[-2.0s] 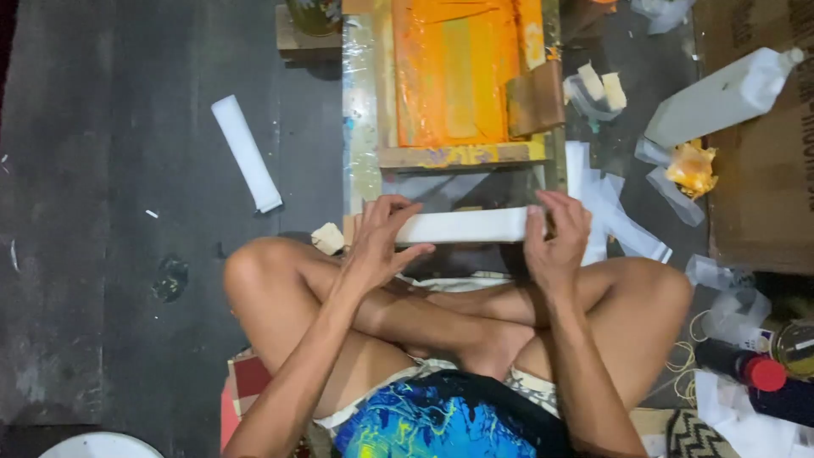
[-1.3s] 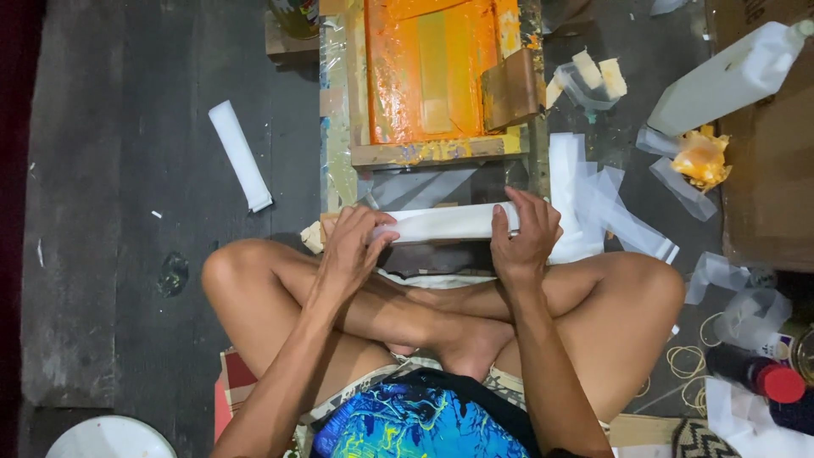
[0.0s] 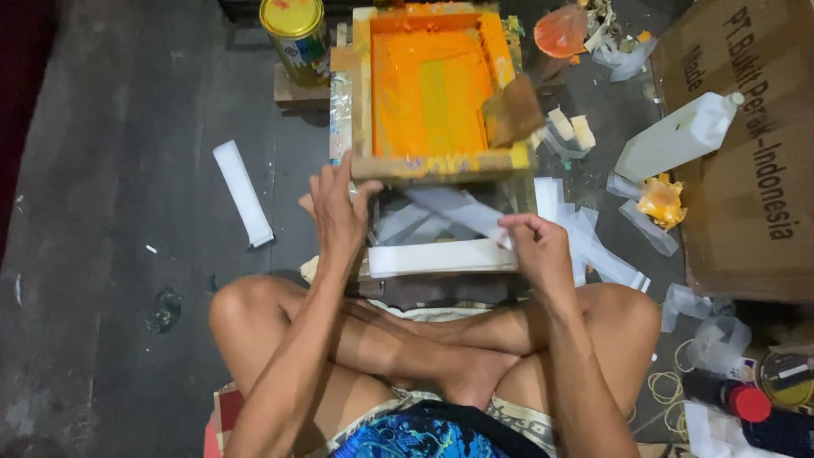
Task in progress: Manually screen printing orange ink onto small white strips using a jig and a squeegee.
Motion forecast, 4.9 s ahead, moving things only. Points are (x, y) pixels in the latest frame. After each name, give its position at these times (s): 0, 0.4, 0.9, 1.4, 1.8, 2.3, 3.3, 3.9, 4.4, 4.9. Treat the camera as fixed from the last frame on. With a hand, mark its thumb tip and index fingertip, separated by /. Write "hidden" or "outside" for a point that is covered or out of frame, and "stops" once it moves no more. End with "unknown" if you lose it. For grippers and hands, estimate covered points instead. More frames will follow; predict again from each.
wooden screen frame with orange ink: (432, 89) (436, 60) (432, 50) (427, 64) (427, 106) (418, 107) stops
wooden squeegee: (513, 112) (513, 112) (513, 112) (513, 112) (513, 112) (513, 112) (409, 64) (419, 117) (414, 103) (413, 151)
translucent white strip: (458, 210) (451, 164) (432, 159) (430, 168) hidden hidden hidden hidden hidden hidden
left hand: (383, 181)/(354, 150) (375, 122)/(336, 90) (371, 111)/(332, 83) (370, 132)/(332, 101) (382, 206)/(357, 175) (389, 200)/(361, 166) (365, 116)/(350, 111) (370, 134)/(351, 124) (366, 139)/(349, 128) (375, 157)/(351, 140)
right hand: (516, 231)/(499, 222) (456, 219)/(456, 200) (442, 206)/(436, 195) (438, 218)/(431, 209) (448, 233)/(440, 221) (464, 205)/(455, 192) (428, 100)/(418, 93) (439, 154)/(435, 139) (442, 142)/(431, 126) (441, 185)/(421, 171)

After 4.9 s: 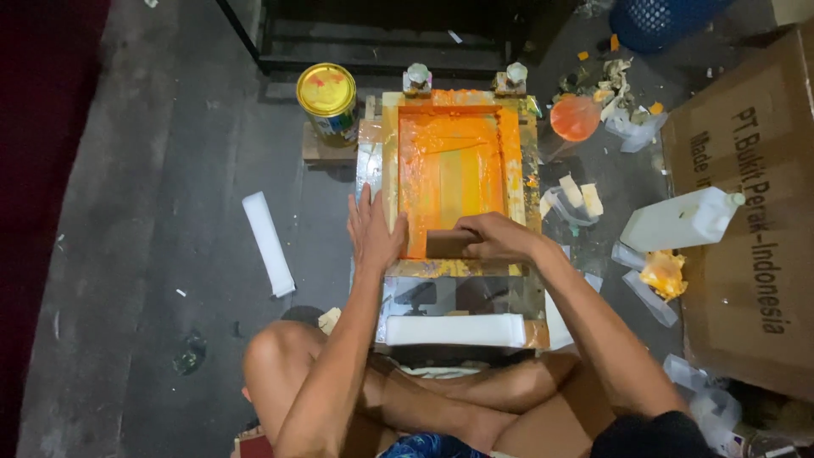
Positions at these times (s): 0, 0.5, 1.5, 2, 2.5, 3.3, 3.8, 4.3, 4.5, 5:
wooden squeegee: (454, 243) (459, 167) (455, 187) (454, 200) (456, 205) (452, 158) (455, 233) (452, 150) (449, 208) (451, 211)
right hand: (468, 252)/(449, 234) (476, 177)/(461, 168) (468, 195)/(462, 182) (461, 212)/(457, 198) (473, 218)/(459, 199) (462, 171)/(453, 153) (466, 237)/(457, 224) (464, 165)/(455, 149) (468, 222)/(455, 203) (460, 220)/(453, 204)

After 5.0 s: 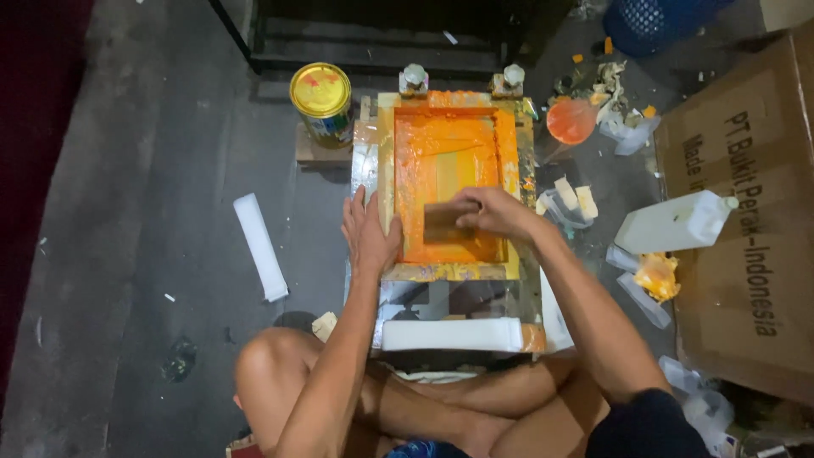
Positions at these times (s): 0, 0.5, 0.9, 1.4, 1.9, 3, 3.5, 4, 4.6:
wooden screen frame with orange ink: (448, 184) (448, 184) (448, 184) (448, 184) (448, 184) (448, 184) (448, 184) (458, 171) (465, 146)
wooden squeegee: (452, 216) (455, 210) (455, 228) (455, 195) (455, 204) (515, 208) (516, 223) (524, 221) (524, 221)
left hand: (399, 218)/(378, 195) (400, 215)/(379, 190) (399, 213)/(378, 189) (399, 209)/(379, 186) (399, 210)/(378, 187) (403, 225)/(383, 203) (418, 279)/(386, 222) (417, 268)/(388, 218) (421, 220)/(385, 181)
right hand: (460, 224)/(453, 209) (473, 222)/(461, 206) (466, 237)/(456, 224) (470, 205)/(461, 190) (461, 212)/(460, 195) (515, 225)/(534, 215) (518, 237)/(541, 221) (491, 291)/(493, 287) (452, 295)/(456, 291)

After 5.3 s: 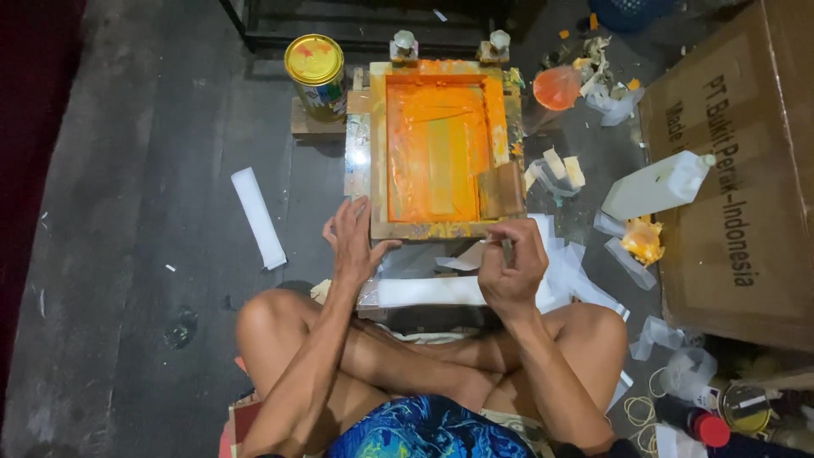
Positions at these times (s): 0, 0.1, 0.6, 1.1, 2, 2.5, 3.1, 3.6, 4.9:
wooden screen frame with orange ink: (441, 150) (443, 146) (443, 146) (443, 146) (443, 146) (443, 146) (443, 146) (443, 146) (453, 108)
translucent white strip: (466, 258) (448, 251) (248, 198) (259, 224) (258, 217) (258, 217) (258, 217) (258, 217) hidden
translucent white strip: hidden hidden hidden hidden hidden (449, 292) (455, 288) (460, 271) (454, 211)
left hand: (404, 244)/(373, 203) (400, 245)/(369, 205) (238, 254)/(228, 250) (264, 273)/(252, 251) (250, 261)/(237, 245) (409, 285)/(411, 272) (422, 284)/(418, 282) (412, 260)/(415, 257) (395, 178)/(369, 152)
right hand: (497, 238)/(487, 231) (474, 227)/(465, 219) (225, 166)/(214, 168) (255, 257)/(247, 258) (283, 253)/(269, 249) (493, 279)/(494, 266) (485, 284)/(496, 266) (515, 277)/(515, 261) (450, 270)/(454, 259)

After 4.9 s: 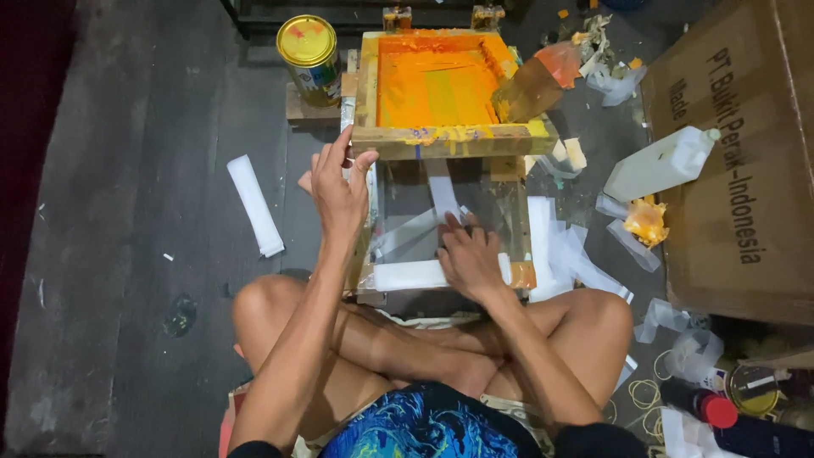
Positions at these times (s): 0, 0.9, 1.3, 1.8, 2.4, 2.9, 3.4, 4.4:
wooden screen frame with orange ink: (441, 89) (442, 86) (436, 108) (427, 133) stops
wooden squeegee: (527, 92) (527, 92) (527, 92) (527, 92) (488, 152) (424, 99) (419, 185) (417, 184)
left hand: (379, 152)/(353, 126) (373, 135)/(348, 112) (378, 184)/(358, 164) (383, 222)/(369, 205) (384, 158)/(364, 148) (379, 156)/(361, 144) stops
right hand: (439, 251)/(443, 242) (432, 243)/(436, 220) (447, 257)/(438, 241) (443, 244)/(445, 237) (487, 176)/(509, 142) (435, 126)/(423, 108) (449, 204)/(431, 189) (446, 211)/(439, 203)

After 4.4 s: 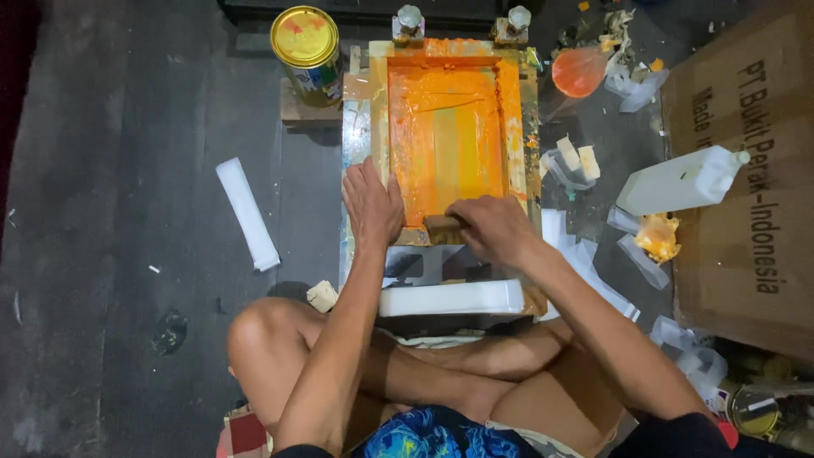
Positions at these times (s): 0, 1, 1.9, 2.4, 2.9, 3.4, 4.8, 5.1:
wooden squeegee: (450, 229) (450, 219) (447, 217) (448, 231) (448, 164) (448, 209) (443, 158) (445, 136)
right hand: (467, 234)/(460, 225) (467, 222)/(467, 219) (462, 221)/(461, 220) (457, 235)/(451, 216) (452, 182)/(449, 165) (461, 215)/(450, 197) (450, 174)/(448, 157) (458, 155)/(451, 136)

